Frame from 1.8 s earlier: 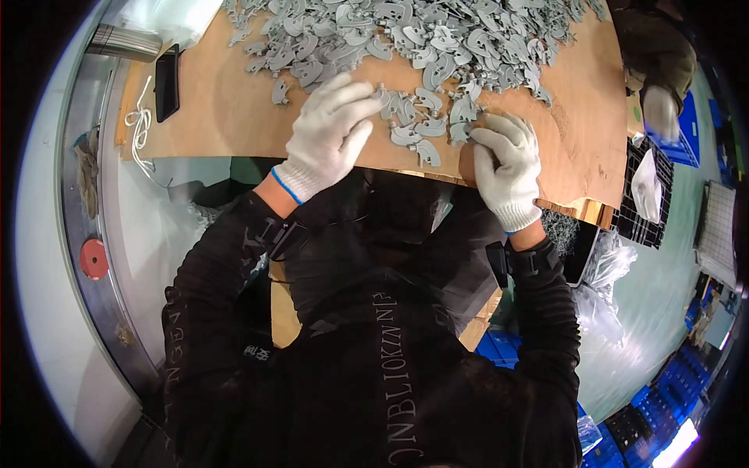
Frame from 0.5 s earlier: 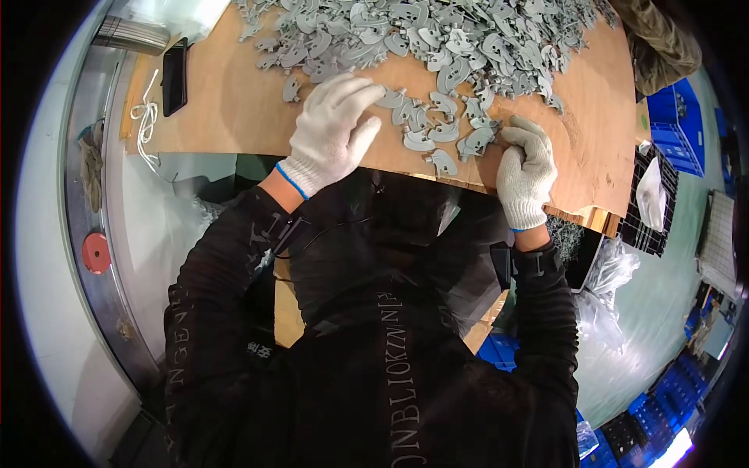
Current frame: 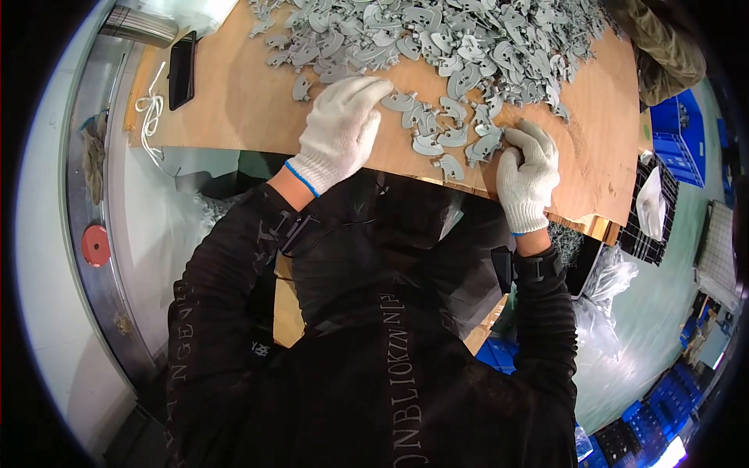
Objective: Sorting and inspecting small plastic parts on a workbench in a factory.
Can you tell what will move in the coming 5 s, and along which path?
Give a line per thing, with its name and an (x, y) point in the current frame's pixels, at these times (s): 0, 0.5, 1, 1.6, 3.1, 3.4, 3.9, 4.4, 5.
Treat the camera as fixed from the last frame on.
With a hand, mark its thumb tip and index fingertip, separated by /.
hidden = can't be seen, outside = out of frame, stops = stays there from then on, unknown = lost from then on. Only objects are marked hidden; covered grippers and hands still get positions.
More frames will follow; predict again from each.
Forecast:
bunch of grey plastic parts: (447, 129) (447, 129) (447, 129) (447, 129) (444, 123) (449, 127) (442, 128) (445, 134) (422, 203)
left hand: (372, 109)/(386, 84) (330, 93)/(336, 71) (347, 104)/(358, 71) (346, 100)/(357, 69) (394, 99)/(405, 75) (418, 89)/(429, 69) (400, 92)/(418, 70) (403, 121)/(422, 87) (402, 198)/(426, 178)
right hand: (518, 149)/(511, 133) (518, 151)/(509, 139) (519, 148)/(508, 136) (518, 147)/(507, 136) (509, 134)/(502, 116) (489, 129)/(500, 106) (481, 129)/(499, 101) (472, 138)/(485, 104) (451, 221)/(451, 192)

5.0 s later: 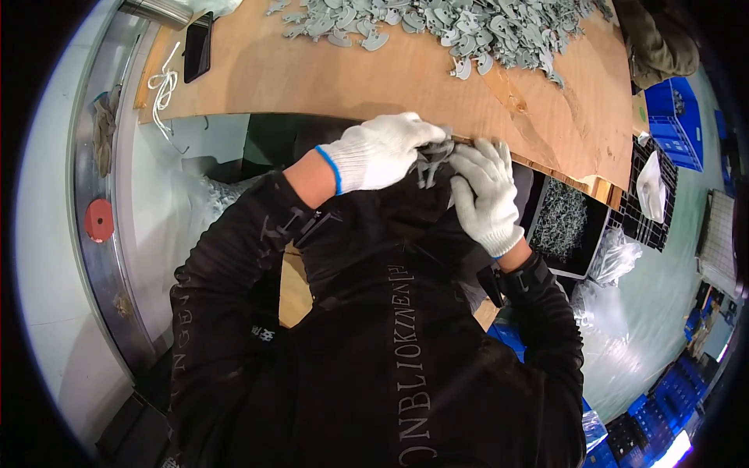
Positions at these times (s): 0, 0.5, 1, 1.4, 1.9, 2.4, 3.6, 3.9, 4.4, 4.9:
bunch of grey plastic parts: hidden hidden (489, 70) (465, 80) (465, 87) (472, 88) (472, 88) (472, 88) (472, 88) (460, 87)
left hand: (414, 154)/(436, 137) (453, 73)/(462, 52) (470, 72)/(481, 49) (427, 71)/(439, 51) (430, 72)/(445, 55) (455, 78)/(477, 62) (486, 184)/(479, 193) (471, 200)/(462, 205) (422, 92)/(430, 77) (430, 78)/(439, 67)
right hand: (461, 177)/(460, 147) (546, 88)/(560, 65) (524, 117)/(526, 92) (513, 123)/(511, 104) (504, 106)/(500, 78) (596, 130)/(596, 135) (563, 135)/(546, 135) (530, 151)/(504, 149) (520, 133)/(524, 116) (515, 115)/(524, 86)

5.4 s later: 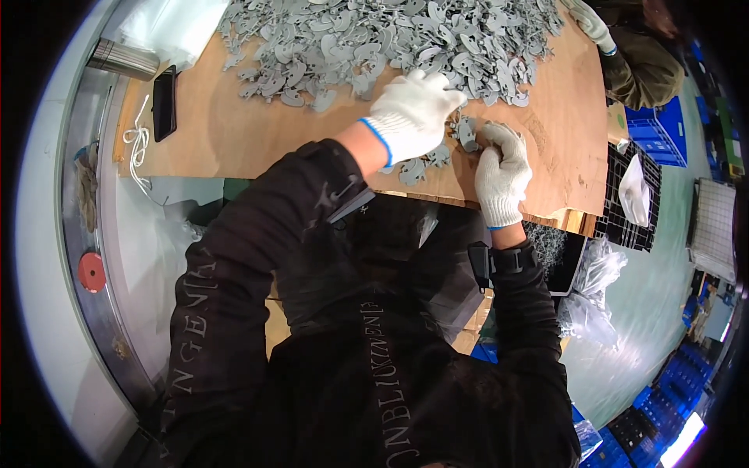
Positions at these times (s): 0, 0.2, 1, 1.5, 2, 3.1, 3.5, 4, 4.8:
bunch of grey plastic parts: (431, 152) (432, 148) (421, 141) (421, 141) (420, 140) (399, 215) hidden hidden hidden
bunch of grey plastic parts: hidden hidden hidden hidden hidden hidden hidden (436, 125) (427, 139)
left hand: (432, 106)/(451, 100) (427, 110)/(440, 111) (349, 122)/(361, 108) (350, 125)/(366, 109) (376, 137)/(397, 105) (377, 210)/(393, 190) (287, 93)/(268, 67) (424, 134)/(428, 89) (385, 151)/(400, 122)
right hand: (494, 149)/(484, 130) (493, 148)/(483, 132) (487, 149)/(481, 123) (494, 149)/(488, 119) (476, 142)/(473, 113) (423, 220)/(408, 201) (486, 158)/(487, 140) (427, 154)/(462, 109) (464, 180)/(460, 152)

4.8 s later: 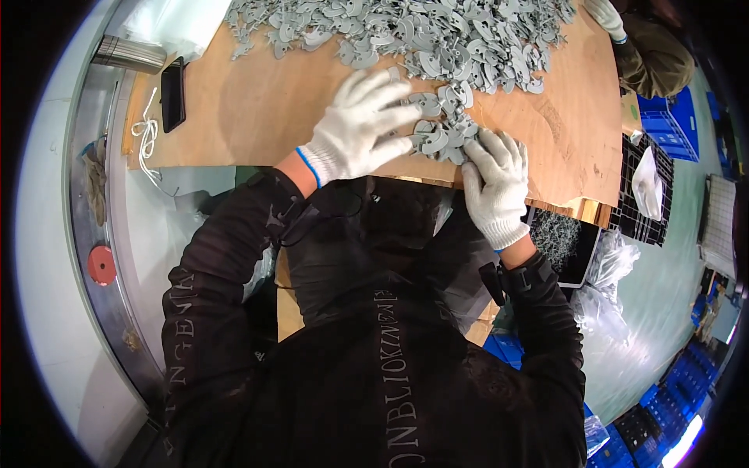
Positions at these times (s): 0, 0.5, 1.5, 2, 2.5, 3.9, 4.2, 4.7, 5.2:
bunch of grey plastic parts: (442, 123) (415, 116) stops
left hand: (399, 135)/(414, 106) (358, 110)/(369, 92) (347, 106)/(354, 85) (427, 250)/(436, 246) (443, 255)/(451, 239) (497, 280)/(484, 266) (500, 286)/(484, 277) (482, 284)/(474, 279) (478, 270)/(473, 270)
right hand: (480, 165)/(476, 136) (450, 147)/(458, 111) (445, 204)/(421, 183) (392, 252)/(391, 247) (569, 191)/(575, 177) (561, 197)/(563, 195) (561, 200)/(564, 196) (569, 211)/(572, 207) (564, 212)/(564, 212)

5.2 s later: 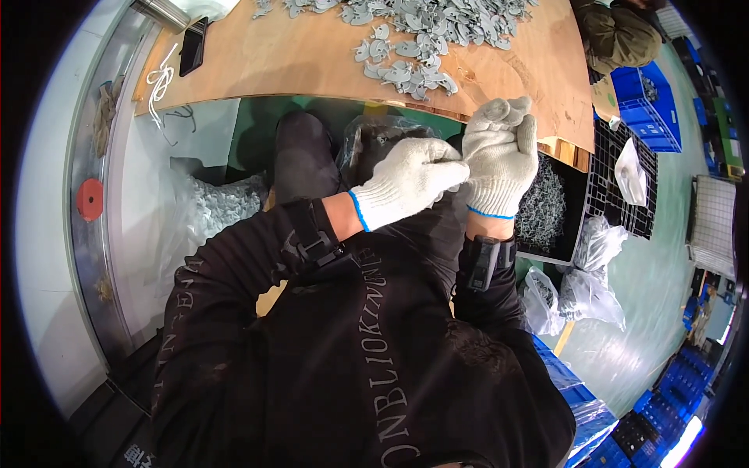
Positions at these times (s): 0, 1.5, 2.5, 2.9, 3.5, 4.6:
left hand: (461, 171)/(457, 178) (465, 197)/(457, 181) (420, 165)/(418, 172) (464, 165)/(455, 171) (479, 181)/(457, 188) (469, 168)/(451, 171)

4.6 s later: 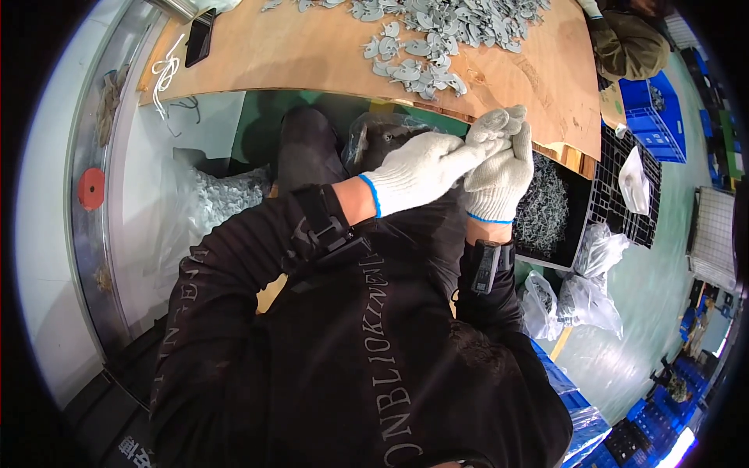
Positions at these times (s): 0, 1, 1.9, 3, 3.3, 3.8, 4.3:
left hand: (475, 171)/(457, 173) (475, 200)/(468, 173) (477, 184)/(469, 182) (418, 187)/(431, 173) (414, 156)/(425, 149) (424, 133)/(427, 115) (396, 97)/(397, 60)
right hand: (529, 125)/(527, 115) (553, 130)/(541, 117) (537, 128)/(534, 116) (413, 154)/(407, 132) (419, 147)/(410, 128) (454, 110)/(463, 84) (443, 118)/(456, 82)

